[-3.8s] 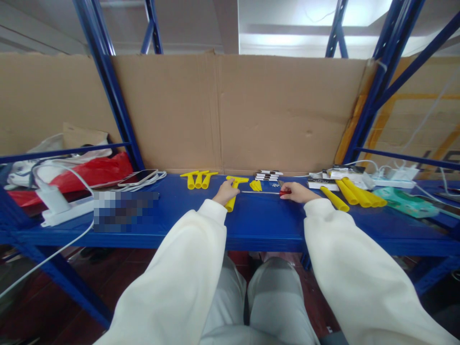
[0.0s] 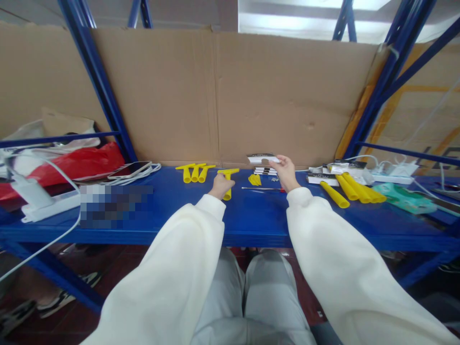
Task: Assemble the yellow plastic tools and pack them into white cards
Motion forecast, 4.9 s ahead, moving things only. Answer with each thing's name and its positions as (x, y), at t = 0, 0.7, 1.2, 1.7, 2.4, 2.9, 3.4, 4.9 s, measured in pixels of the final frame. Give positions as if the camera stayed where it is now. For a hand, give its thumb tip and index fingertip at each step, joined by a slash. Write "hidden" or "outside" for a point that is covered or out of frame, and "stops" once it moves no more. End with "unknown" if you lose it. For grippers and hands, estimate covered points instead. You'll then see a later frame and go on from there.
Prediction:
yellow T-shaped plastic scraper: hidden (230, 184) (229, 184) (219, 181) (226, 176) (232, 177) (247, 186) (260, 188)
black-and-white packaging card: (264, 159) (258, 156) (261, 158) (250, 172) (244, 177) (244, 176) stops
right hand: (267, 159)/(274, 154) (264, 164)/(271, 164) (268, 160)/(274, 164) (260, 172)/(263, 171) (255, 178)/(260, 176) (255, 178)/(262, 177) (254, 177)/(261, 176) (255, 176)/(259, 172)

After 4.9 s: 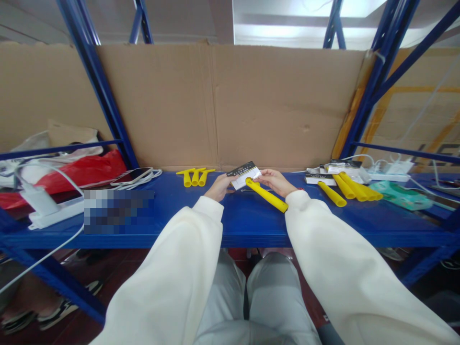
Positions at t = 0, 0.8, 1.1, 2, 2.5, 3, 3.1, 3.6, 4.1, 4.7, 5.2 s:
yellow T-shaped plastic scraper: (259, 190) (257, 191) (253, 190) (260, 194) (262, 195) (264, 191) (265, 188) (326, 186) (329, 192) (341, 192) (341, 192)
black-and-white packaging card: (244, 175) (242, 179) (237, 178) (240, 185) (241, 184) (245, 174) (248, 171) (314, 164) (317, 175) (323, 176) (323, 176)
left hand: (241, 175)/(239, 174) (236, 180)/(236, 174) (232, 178)/(230, 172) (235, 183)/(234, 178) (236, 179)/(235, 175) (236, 171)/(234, 173) (235, 170)/(233, 173) (233, 177)/(232, 174) (233, 178)/(231, 174) (232, 179)/(231, 175) (230, 181)/(229, 174)
right hand: (254, 178)/(257, 175) (252, 184)/(252, 174) (251, 187)/(251, 177) (249, 196)/(247, 187) (249, 194)/(242, 190) (250, 189)/(243, 182) (254, 185)/(247, 178) (318, 173)/(310, 169) (329, 185)/(318, 182) (294, 171)/(292, 172) (280, 185)/(277, 184)

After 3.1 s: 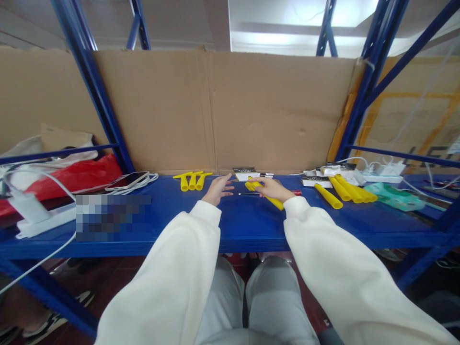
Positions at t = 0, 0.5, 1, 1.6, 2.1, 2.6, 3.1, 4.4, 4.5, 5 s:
yellow T-shaped plastic scraper: (263, 192) (323, 188) (326, 195) (338, 195) stops
black-and-white packaging card: (246, 174) (311, 166) (314, 177) (319, 178) stops
yellow T-shaped plastic scraper: (201, 180) (201, 180) (201, 180) (201, 180) (201, 180) (201, 179) (206, 182) (217, 184) (219, 184) (223, 186)
left hand: (232, 174)/(231, 177) (231, 180)/(230, 178) (230, 182)/(229, 178) (229, 183)/(229, 179) (228, 184)/(226, 178) (217, 186)/(212, 177) (214, 191)/(215, 185) (220, 188)/(220, 185) (219, 187)/(219, 186) (223, 186)/(220, 180)
right hand: (252, 189)/(245, 181) (315, 176)/(307, 171) (326, 187)/(315, 184) (291, 174)/(289, 174) (278, 188)/(274, 186) (287, 185)/(284, 181) (287, 183)/(284, 179) (282, 187)/(283, 189) (280, 187)/(284, 188) (278, 186)/(286, 184)

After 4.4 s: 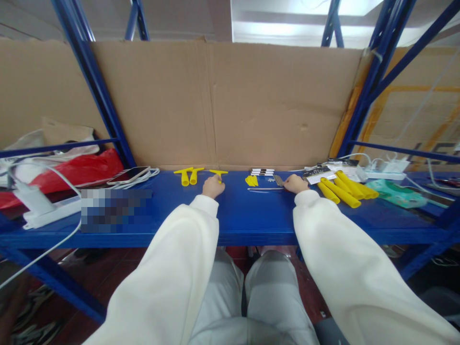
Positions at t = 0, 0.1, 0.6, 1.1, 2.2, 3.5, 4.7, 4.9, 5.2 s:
yellow T-shaped plastic scraper: (217, 179) (219, 179) (223, 181) (222, 183) (222, 185) (227, 187) stops
flat metal blade: hidden hidden hidden (279, 180) hidden (249, 176) stops
left hand: (221, 183)/(220, 180) (219, 183)/(219, 181) (223, 182)/(220, 176) (220, 186)/(215, 179) (229, 183)/(226, 179) (241, 183)/(239, 181) (240, 184)/(246, 176) stops

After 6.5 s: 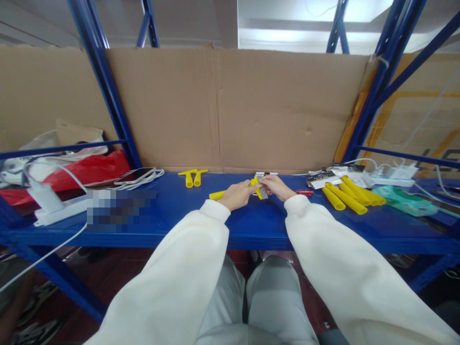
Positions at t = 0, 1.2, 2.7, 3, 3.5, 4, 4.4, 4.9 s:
flat metal blade: (262, 189) (252, 186) (253, 187) (253, 186) (253, 187) (255, 191) hidden hidden
small yellow plastic plate: hidden (256, 182) (269, 174) (267, 181) (261, 179) (253, 182) (251, 184) (251, 185)
left hand: (250, 191)/(260, 186) (244, 190)/(250, 186) (245, 190)/(251, 185) (245, 190)/(251, 184) (245, 190)/(250, 184) (245, 191)/(248, 176) stops

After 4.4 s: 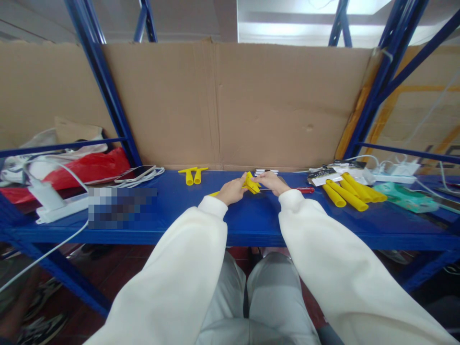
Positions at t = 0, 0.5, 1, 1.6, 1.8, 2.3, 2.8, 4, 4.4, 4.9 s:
small yellow plastic plate: (252, 181) (252, 182) (252, 183) (253, 184) (253, 185) (254, 187) stops
left hand: (246, 189)/(248, 173) (246, 189)/(248, 174) (246, 189)/(248, 174) (246, 187)/(251, 181) (246, 188)/(251, 183) (248, 190)/(252, 186) (249, 189)/(252, 184) (251, 193)/(257, 188) stops
right hand: (246, 179)/(254, 182) (246, 179)/(255, 183) (244, 179)/(256, 183) (256, 175)/(257, 173) (272, 174)/(266, 173) (280, 183)/(272, 180) (278, 181)/(271, 179) (272, 185)/(271, 187) (260, 177)/(260, 180) (256, 182)/(255, 184)

